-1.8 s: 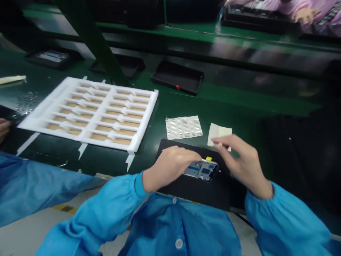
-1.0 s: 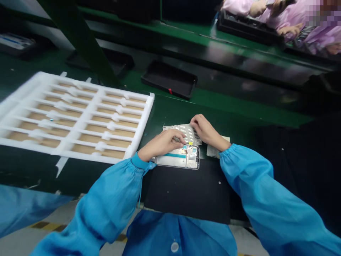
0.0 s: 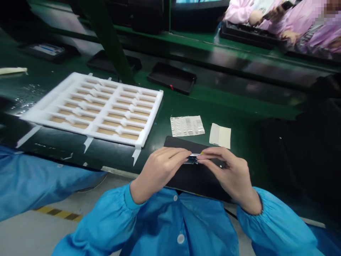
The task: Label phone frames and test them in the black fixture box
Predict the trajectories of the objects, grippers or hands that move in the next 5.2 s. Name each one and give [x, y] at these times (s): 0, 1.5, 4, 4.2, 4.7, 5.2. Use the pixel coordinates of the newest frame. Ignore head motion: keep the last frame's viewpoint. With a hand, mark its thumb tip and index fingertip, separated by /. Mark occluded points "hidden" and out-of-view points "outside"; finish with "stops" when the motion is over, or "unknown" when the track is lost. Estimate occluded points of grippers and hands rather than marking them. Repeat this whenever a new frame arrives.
phone frame with yellow tab: [189, 158] [185, 162] hidden hidden hidden [76, 115]
phone frame with yellow tab: hidden hidden outside outside [264, 165] [223, 172]
left hand: [185, 159]/[190, 155] [180, 166]/[186, 165] [196, 159]/[206, 157] [237, 191]/[256, 191] [270, 170]/[260, 157] [227, 167]/[220, 166]
right hand: [202, 160]/[203, 153] [199, 168]/[190, 160] outside outside outside [323, 134]/[338, 120]

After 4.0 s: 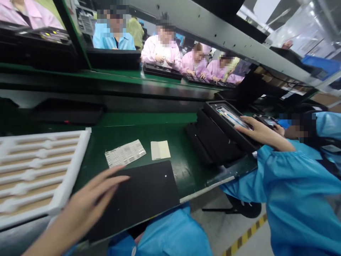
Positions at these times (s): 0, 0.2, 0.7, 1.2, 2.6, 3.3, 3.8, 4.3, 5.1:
phone frame with yellow tab: [232, 118] [236, 116] [178, 164] [162, 185] [155, 183] [151, 185] [140, 183] [142, 182] [136, 185]
shallow black tray: [234, 124] [234, 124] [234, 124] [194, 105] [114, 120] stops
left hand: [127, 189]/[138, 180] [164, 197]/[175, 187] [178, 167]/[178, 158] [162, 179]/[161, 180] [156, 176]/[154, 175] [153, 179]/[151, 180] [142, 187]/[145, 176] [145, 183]/[148, 179] [140, 190]/[148, 183]
right hand: [235, 124]/[239, 118] [237, 125]/[249, 117] [219, 158]/[223, 141] [192, 133]/[192, 125] [158, 158]/[158, 161] [161, 150]/[165, 152] [153, 180]/[152, 177] [159, 179]/[159, 179] [161, 183]/[150, 181]

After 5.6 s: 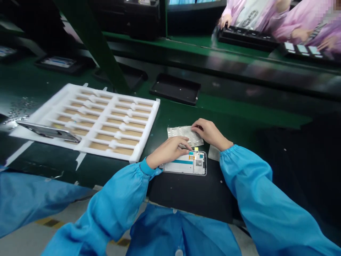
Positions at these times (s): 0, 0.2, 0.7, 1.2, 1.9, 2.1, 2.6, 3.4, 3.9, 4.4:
phone frame with yellow tab: [184, 163] [183, 163] [184, 163] [191, 173] [183, 176] [183, 175] [183, 179] [182, 179] [185, 179] [189, 180]
left hand: [189, 151]/[192, 150] [188, 151]/[192, 152] [187, 151]/[190, 151] [187, 174]/[194, 171] [177, 178]/[182, 173] [177, 177]/[182, 172] [175, 179]/[183, 175] [175, 180]/[183, 174] [180, 184]/[189, 180] [179, 187]/[188, 182]
right hand: [193, 128]/[192, 130] [192, 130]/[192, 133] [203, 123]/[203, 126] [214, 172]/[223, 164] [206, 169]/[200, 166] [206, 170]/[199, 163] [196, 182]/[192, 172] [197, 189]/[181, 179] [198, 189]/[191, 177] [198, 191]/[189, 188]

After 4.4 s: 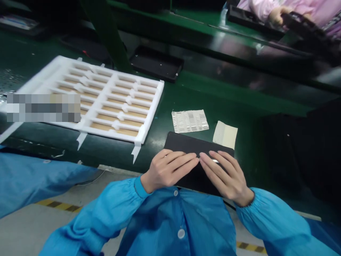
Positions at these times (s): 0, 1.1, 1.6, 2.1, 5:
phone frame with yellow tab: [196, 159] [67, 89] [48, 102] [52, 99] [52, 99]
left hand: [189, 165]/[198, 160] [38, 84]/[48, 80] [41, 95]/[33, 89] [43, 84]/[55, 78] unknown

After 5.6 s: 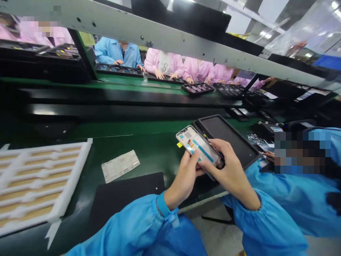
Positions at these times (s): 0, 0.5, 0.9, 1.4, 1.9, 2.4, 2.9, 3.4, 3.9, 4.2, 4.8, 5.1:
phone frame with yellow tab: [200, 147] [132, 185] [125, 193] [124, 192] [127, 193] [127, 198] [136, 199] [138, 199] [139, 201] [139, 201] [137, 205] [136, 205]
shallow black tray: [229, 141] [193, 123] [120, 125] [114, 129] stops
left hand: [201, 149]/[201, 145] [132, 174]/[138, 174] [129, 185]/[131, 187] [128, 181]/[129, 186] [129, 183]/[133, 184] [127, 196]/[129, 199] [136, 205]/[141, 200] [133, 202]/[137, 199] [135, 205]/[137, 202] [136, 204]/[137, 202] [137, 205]/[140, 204] [133, 211]/[139, 204]
right hand: [209, 153]/[216, 138] [192, 142]/[197, 138] [132, 132]/[131, 132] [131, 156]/[131, 159] [132, 153]/[135, 155] [142, 164]/[147, 161] [142, 200]/[142, 196] [148, 197]/[145, 199] [151, 199]/[143, 198] [152, 200]/[144, 199] [153, 203]/[143, 202] [153, 203]/[141, 203]

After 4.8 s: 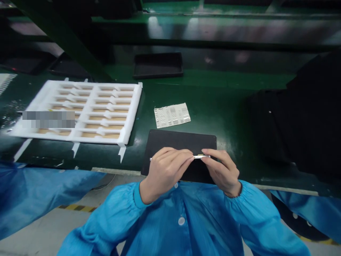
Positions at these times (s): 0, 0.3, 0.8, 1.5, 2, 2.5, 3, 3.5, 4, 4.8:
phone frame with yellow tab: [189, 157] [188, 157] [175, 145] [174, 142] [180, 145] [176, 152] [173, 151] [176, 154] [179, 153] [104, 116]
left hand: [190, 158]/[193, 158] [185, 162]/[193, 158] [175, 135]/[181, 133] [172, 131]/[177, 129] [172, 149]/[181, 143] [168, 154]/[173, 150] [165, 155]/[172, 151] [166, 156]/[172, 151] [165, 156]/[173, 152] [102, 179]/[106, 169]
right hand: [205, 161]/[200, 158] [206, 162]/[196, 157] [182, 108]/[181, 111] [184, 100]/[184, 103] [188, 136]/[188, 131] [181, 151]/[178, 151] [186, 155]/[178, 160] [187, 158]/[177, 148] [188, 155]/[186, 144] [105, 115]/[106, 116]

